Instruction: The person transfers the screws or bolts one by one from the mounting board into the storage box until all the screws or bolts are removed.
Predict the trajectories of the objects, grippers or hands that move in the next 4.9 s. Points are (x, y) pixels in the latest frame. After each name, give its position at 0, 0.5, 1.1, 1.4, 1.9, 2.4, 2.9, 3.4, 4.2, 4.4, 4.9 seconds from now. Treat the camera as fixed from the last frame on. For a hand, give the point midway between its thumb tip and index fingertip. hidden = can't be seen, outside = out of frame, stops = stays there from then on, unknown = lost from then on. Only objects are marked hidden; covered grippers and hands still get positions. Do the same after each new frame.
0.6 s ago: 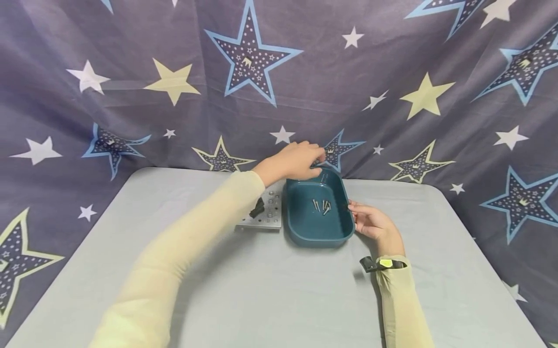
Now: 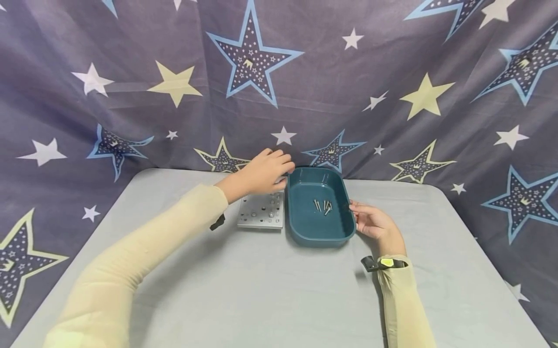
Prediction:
left hand: (281, 177) (276, 190) stops

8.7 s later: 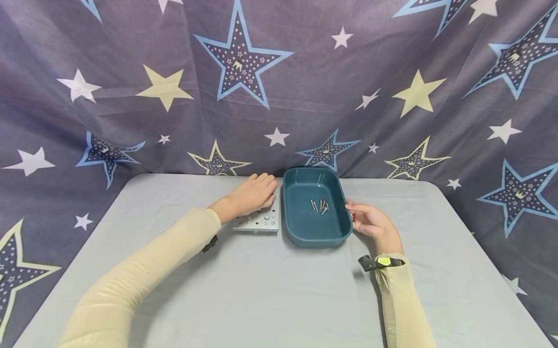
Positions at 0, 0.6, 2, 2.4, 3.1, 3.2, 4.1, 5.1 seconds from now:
thin silver screw: (274, 195) (272, 196) (282, 192) (291, 193) (308, 198) (310, 199) (310, 203) (310, 206)
left hand: (267, 191) (262, 190) (275, 186) (283, 188) (299, 191) (301, 191) (301, 195) (301, 196)

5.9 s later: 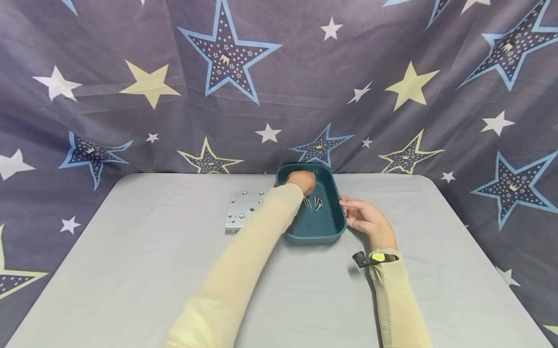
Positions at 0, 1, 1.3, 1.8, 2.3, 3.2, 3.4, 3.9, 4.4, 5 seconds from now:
left hand: (299, 189) (300, 189) (299, 188) (299, 188) (296, 193) (273, 177) (263, 177) (262, 185) (257, 209) (259, 220)

